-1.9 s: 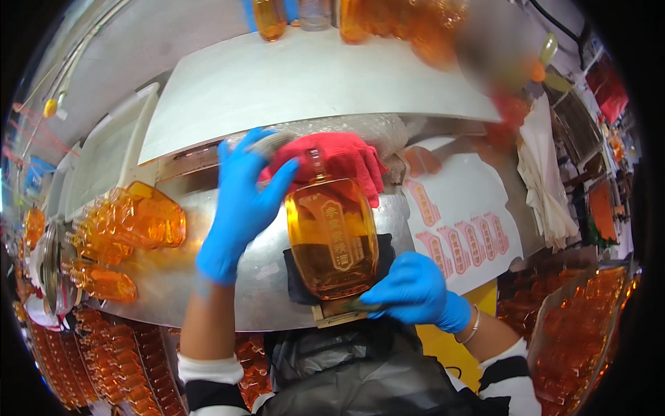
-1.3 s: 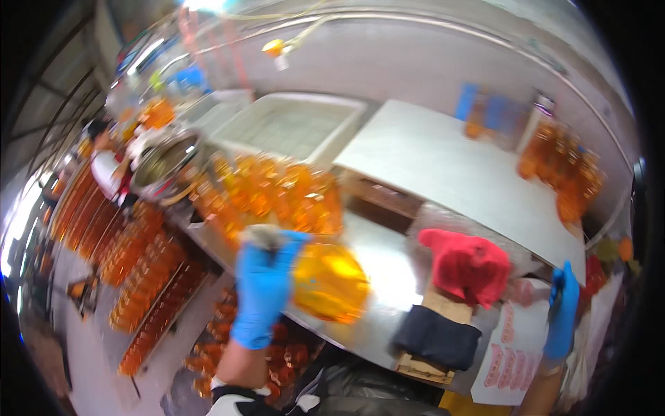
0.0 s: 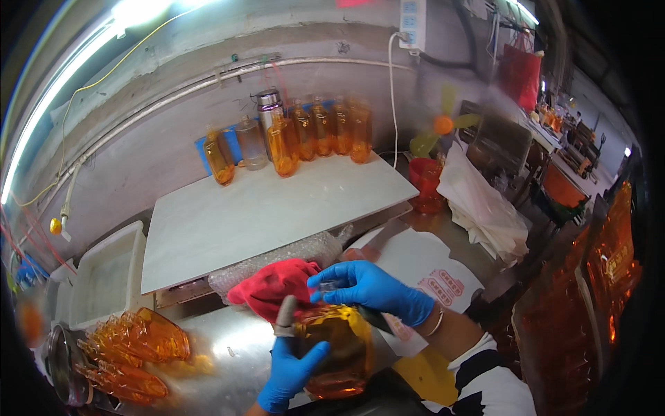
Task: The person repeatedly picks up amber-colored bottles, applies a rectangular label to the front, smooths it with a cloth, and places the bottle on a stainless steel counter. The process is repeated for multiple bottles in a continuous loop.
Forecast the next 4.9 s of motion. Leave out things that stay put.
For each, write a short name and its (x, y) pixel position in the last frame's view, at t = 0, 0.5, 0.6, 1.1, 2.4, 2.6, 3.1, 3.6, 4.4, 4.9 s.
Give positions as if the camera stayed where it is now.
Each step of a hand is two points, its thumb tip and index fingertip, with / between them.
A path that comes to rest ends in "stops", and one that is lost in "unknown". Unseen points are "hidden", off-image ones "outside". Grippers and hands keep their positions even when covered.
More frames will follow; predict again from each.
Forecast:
amber glass bottle: (335, 352) (294, 338) (294, 342) (290, 338) (300, 338) stops
dark green squeegee card: (376, 319) (450, 319) (460, 308) (460, 288) (342, 341) (342, 339) (350, 371) (349, 371) (348, 365) (346, 366)
pink and gold label: (449, 281) (449, 281) (449, 281) (444, 278) (294, 330) stops
left hand: (324, 345)/(290, 300) (277, 324)/(252, 302) (270, 326)/(248, 304) (268, 328)/(252, 309) (304, 344)/(260, 323) (300, 343)/(262, 322) (287, 316)/(269, 306) (287, 315)/(268, 308) (278, 314)/(266, 307) (279, 316)/(264, 306)
right hand: (330, 291)/(317, 278) (453, 284)/(452, 283) (462, 276)/(466, 275) (442, 278)/(456, 264) (289, 322)/(285, 305) (303, 312)/(324, 302) (318, 345)/(339, 339) stops

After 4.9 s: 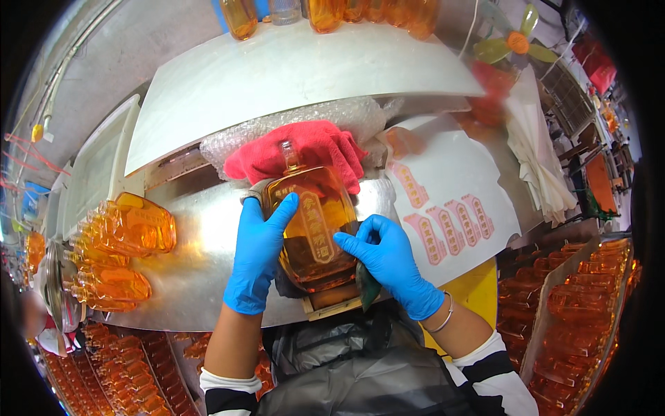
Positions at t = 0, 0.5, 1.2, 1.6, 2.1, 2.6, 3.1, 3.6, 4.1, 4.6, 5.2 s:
amber glass bottle: (314, 229) (315, 229) (316, 229) (315, 228) (294, 261) (169, 220) stops
amber glass bottle: (324, 15) (324, 15) (324, 15) (324, 15) (324, 15) (324, 15) (323, 8) (319, 234) (301, 230) (303, 228) (317, 224)
dark green squeegee card: (367, 285) (368, 288) (284, 123) (352, 245) (416, 201) (366, 34) (348, 14) (422, 83) (463, 140) (484, 178) (479, 177)
pink and gold label: hidden hidden hidden hidden hidden hidden hidden (400, 141) (458, 171) (465, 172) (468, 148)
left hand: (294, 199)/(276, 183) (309, 208)/(282, 185) (334, 268)/(271, 219) (282, 161)/(273, 139) (229, 235)/(220, 229) (132, 200)/(126, 201) (176, 220)/(162, 191) (301, 218)/(265, 170) (278, 214)/(250, 182) (281, 219)/(256, 189) (295, 235)/(264, 201)
right hand: (337, 242)/(361, 245) (335, 246)/(362, 245) (282, 147)/(282, 138) (375, 276)/(359, 269) (437, 168)/(423, 178) outside outside (413, 143)/(403, 128) (468, 195)/(464, 181) (462, 157)/(477, 149) (467, 147)/(465, 143)

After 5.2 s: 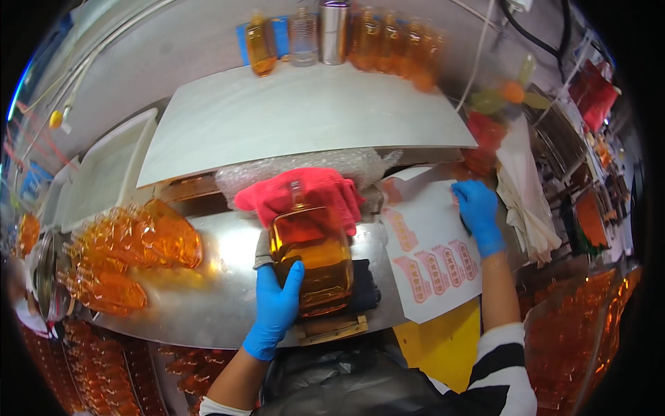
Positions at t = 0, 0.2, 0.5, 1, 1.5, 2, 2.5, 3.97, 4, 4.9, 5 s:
dark green squeegee card: (464, 222) (425, 273) (358, 276) (357, 316) (356, 317) (369, 306) (388, 284) (388, 268) (390, 261) (332, 280) (343, 283)
pink and gold label: (456, 194) (386, 264) (314, 262) (312, 257) stops
left hand: (293, 267)/(267, 234) (289, 266)/(266, 236) (311, 271)/(272, 237) (295, 226)/(280, 217) (303, 234)/(283, 216) (298, 238)/(282, 224) (267, 239)/(272, 229) (324, 280)/(280, 244) (324, 280)/(280, 243) (273, 229)/(258, 191) (288, 196)/(283, 175)
right hand: (455, 194)/(454, 190) (391, 235)/(384, 232) (314, 239)/(314, 230) (328, 277)/(356, 274) (328, 276)/(355, 277) (341, 263)/(355, 275) (379, 240)/(375, 261) (388, 226)/(371, 250) (390, 224)/(372, 245) (351, 297)/(343, 287) (358, 304)/(352, 296)

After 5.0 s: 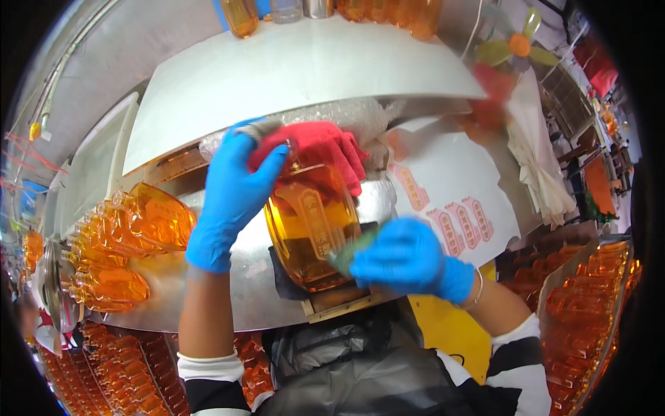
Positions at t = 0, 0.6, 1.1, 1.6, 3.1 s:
amber glass bottle: (314, 226) (202, 290) (143, 282) (131, 285) (131, 285)
amber glass bottle: (352, 10) (352, 10) (352, 10) outside (298, 228)
dark green squeegee card: (351, 253) (412, 194) (382, 9) (370, 9) (491, 259)
pink and gold label: (480, 218) hidden hidden hidden (488, 238)
left hand: (281, 157)/(274, 135) (145, 297)/(139, 295) (100, 279)/(86, 280) (102, 285)/(89, 277) (291, 227)/(256, 189)
right hand: (369, 276)/(362, 268) (427, 151)/(421, 171) outside outside (499, 233)/(507, 229)

